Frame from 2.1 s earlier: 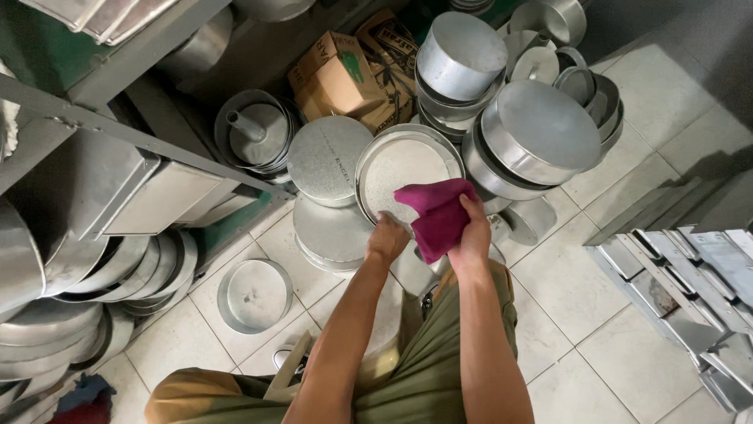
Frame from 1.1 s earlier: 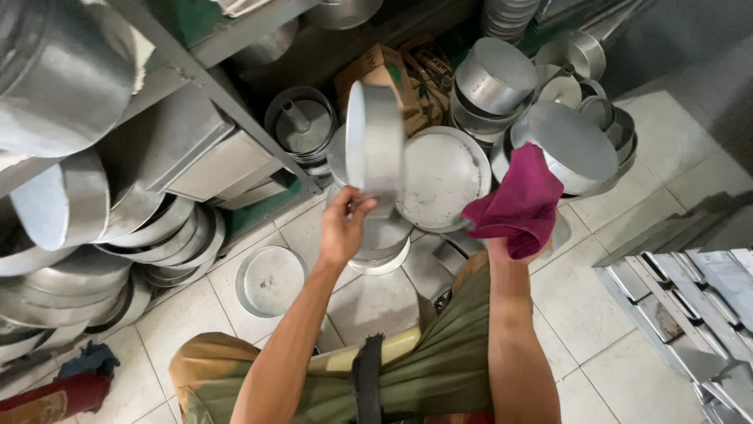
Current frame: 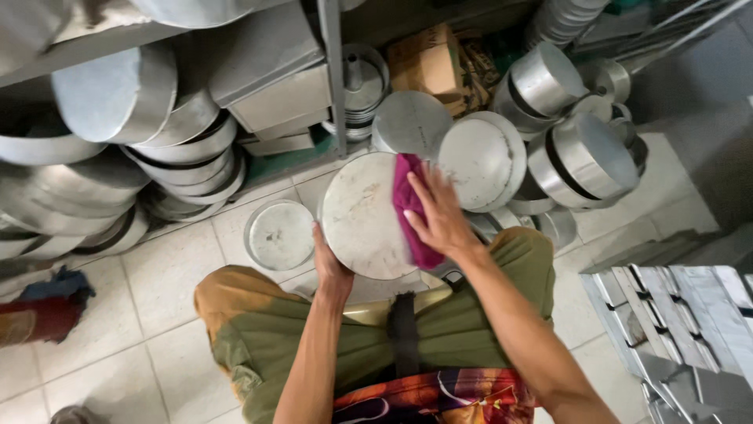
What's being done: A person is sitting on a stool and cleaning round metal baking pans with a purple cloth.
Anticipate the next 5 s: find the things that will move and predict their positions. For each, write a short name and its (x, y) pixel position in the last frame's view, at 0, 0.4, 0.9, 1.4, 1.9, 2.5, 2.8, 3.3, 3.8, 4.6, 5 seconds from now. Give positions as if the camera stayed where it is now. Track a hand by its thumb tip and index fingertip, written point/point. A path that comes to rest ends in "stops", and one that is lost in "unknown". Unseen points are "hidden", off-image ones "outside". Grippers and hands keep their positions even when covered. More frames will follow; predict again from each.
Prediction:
round aluminum baking pan: (379, 216) (385, 218) (377, 218) (373, 214) (362, 213) (362, 200) (361, 217) (348, 220) (362, 217) (368, 216) (380, 223)
purple cloth: (415, 210) (355, 224) (354, 226) (351, 228) (362, 224) (384, 208) (359, 209) (356, 208) (360, 207) (374, 207) (434, 203)
left hand: (308, 218)/(335, 222) (327, 210)/(348, 210) (318, 221)/(344, 208) (332, 223)/(341, 214) (322, 215)/(352, 232) (317, 211)/(343, 210) (323, 228)/(354, 221) (333, 222)/(348, 235) (327, 226)/(351, 238) (325, 238)/(355, 246) (312, 221)/(323, 247)
right hand: (405, 213)/(408, 174) (326, 230)/(318, 196) (331, 223)/(326, 191) (325, 236)/(315, 202) (343, 236)/(345, 201) (369, 219)/(376, 187) (348, 224)/(338, 196) (336, 218)/(338, 185) (334, 229)/(335, 196) (355, 206)/(357, 175) (417, 174)/(410, 169)

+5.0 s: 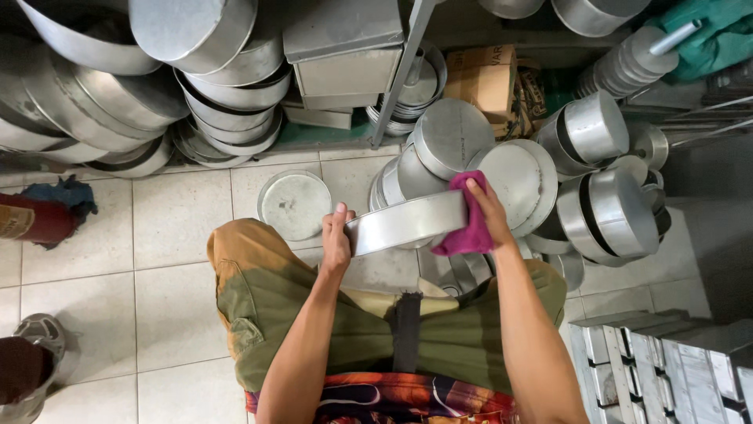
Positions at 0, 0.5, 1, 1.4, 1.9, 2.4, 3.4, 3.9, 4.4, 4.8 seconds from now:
purple cloth: (469, 217) (425, 215) (431, 208) (405, 220) (405, 225) (433, 224) (438, 225) (446, 204) (425, 209) (404, 224)
left hand: (342, 202)/(346, 230) (367, 201)/(368, 239) (358, 210)/(366, 233) (351, 209)/(361, 237) (352, 206)/(376, 229) (355, 206)/(347, 234) (395, 216)/(393, 226) (385, 218)/(368, 228) (377, 213)/(362, 230) (371, 218)/(362, 233)
right hand: (462, 184)/(454, 178) (421, 204)/(430, 177) (421, 183)/(428, 171) (382, 210)/(389, 184) (371, 229)/(377, 199) (428, 206)/(437, 184) (415, 207)/(423, 193) (451, 189)/(450, 166) (426, 193)/(426, 171) (374, 229)/(368, 200)

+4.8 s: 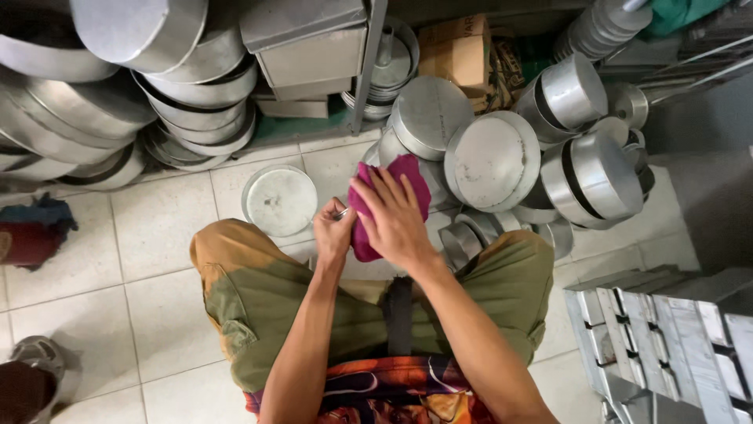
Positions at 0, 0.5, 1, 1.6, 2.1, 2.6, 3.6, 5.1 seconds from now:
round aluminum baking pan: (386, 210) (402, 200) (395, 203) (392, 200) (387, 172) (407, 185) (389, 193) (390, 206)
purple cloth: (388, 204) (454, 198) (396, 191) (414, 184) (442, 163) (379, 158) (399, 171) (406, 181)
left hand: (357, 201)/(349, 216) (351, 195)/(355, 189) (363, 198)/(367, 212) (353, 187)/(353, 206) (310, 185)/(344, 180) (350, 199)/(354, 208) (336, 200)/(353, 214) (341, 191)/(341, 217)
right hand: (358, 211)/(349, 182) (440, 175)/(438, 166) (366, 201)/(366, 171) (410, 186)/(416, 159) (443, 150)/(467, 131) (351, 176)/(351, 145) (353, 201)/(376, 156) (394, 177)/(404, 153)

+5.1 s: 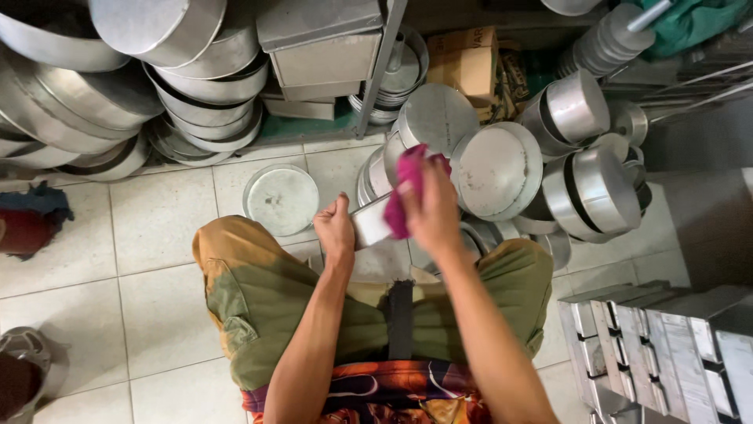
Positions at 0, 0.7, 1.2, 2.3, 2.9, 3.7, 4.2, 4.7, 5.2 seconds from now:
round aluminum baking pan: (392, 212) (407, 207) (398, 216) (396, 206) (375, 188) (381, 200) (391, 181) (388, 180) (375, 172)
purple cloth: (411, 188) (463, 201) (399, 206) (458, 193) (484, 186) (427, 184) (378, 248) (413, 200) (408, 203)
left hand: (343, 195)/(343, 221) (351, 186)/(357, 189) (361, 197)/(364, 236) (381, 228)/(368, 244) (354, 205)/(320, 159) (365, 213)/(345, 169) (362, 220)/(347, 174) (363, 211)/(342, 162) (339, 208)/(314, 162)
right hand: (399, 183)/(409, 160) (450, 178)/(452, 186) (370, 211)/(381, 181) (451, 218)/(457, 184) (488, 177)/(501, 167) (403, 206)/(405, 177) (366, 241)/(359, 239) (393, 219)/(399, 209) (388, 224)/(396, 208)

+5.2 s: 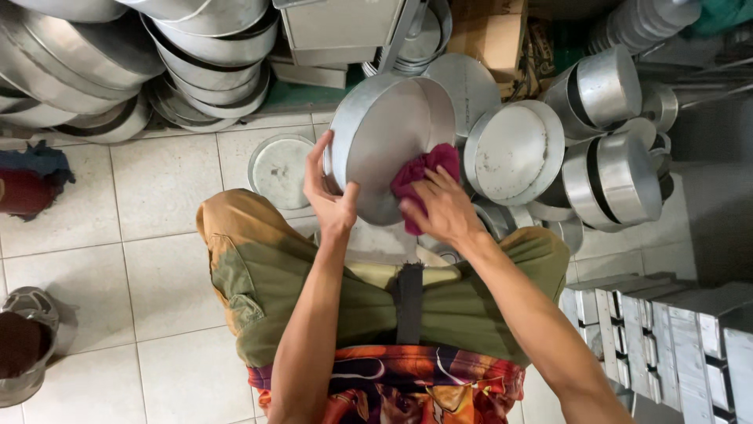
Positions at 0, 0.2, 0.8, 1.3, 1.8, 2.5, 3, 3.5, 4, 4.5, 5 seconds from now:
round aluminum baking pan: (393, 148) (383, 145) (411, 155) (405, 147) (407, 132) (411, 144) (398, 138) (402, 124) (406, 159) (393, 141) (402, 125)
purple cloth: (424, 183) (404, 202) (470, 166) (444, 172) (417, 191) (441, 182) (448, 166) (429, 180) (454, 184) (434, 173) (436, 173)
left hand: (352, 186)/(328, 134) (337, 182)/(305, 136) (349, 187)/(349, 164) (350, 191)/(343, 165) (357, 164)/(330, 148) (351, 162)/(344, 165) (345, 149)/(319, 148) (355, 168)/(337, 162) (346, 156)/(341, 156) (332, 160)/(330, 167) (364, 162)/(346, 159)
right hand: (402, 204)/(410, 187) (388, 226)/(383, 209) (454, 196)/(444, 184) (439, 200)/(420, 177) (407, 209)/(392, 199) (430, 221)/(412, 190) (436, 191)/(422, 171) (420, 203)/(402, 193) (442, 217)/(429, 199) (426, 212)/(421, 176) (417, 204)/(405, 190)

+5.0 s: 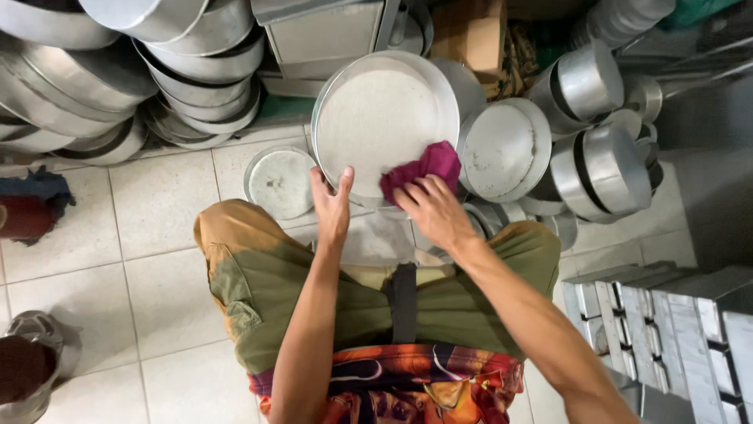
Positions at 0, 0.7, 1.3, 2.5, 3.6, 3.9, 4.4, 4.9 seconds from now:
round aluminum baking pan: (386, 130) (400, 151) (390, 168) (404, 174) (396, 176) (375, 173) (380, 179) (360, 147)
purple cloth: (424, 174) (383, 213) (438, 166) (444, 138) (462, 168) (468, 178) (418, 177) (412, 208)
left hand: (352, 167)/(335, 165) (348, 168)/(340, 159) (344, 163)/(345, 175) (355, 169)/(345, 149) (322, 154)/(342, 164) (313, 174)/(320, 180) (340, 159)/(354, 178) (387, 207)/(376, 207)
right hand: (407, 205)/(395, 192) (377, 227)/(353, 194) (458, 178)/(462, 142) (430, 167)/(424, 156) (457, 167)/(443, 169) (490, 146)/(486, 153) (406, 172)/(410, 167) (392, 167)/(400, 168)

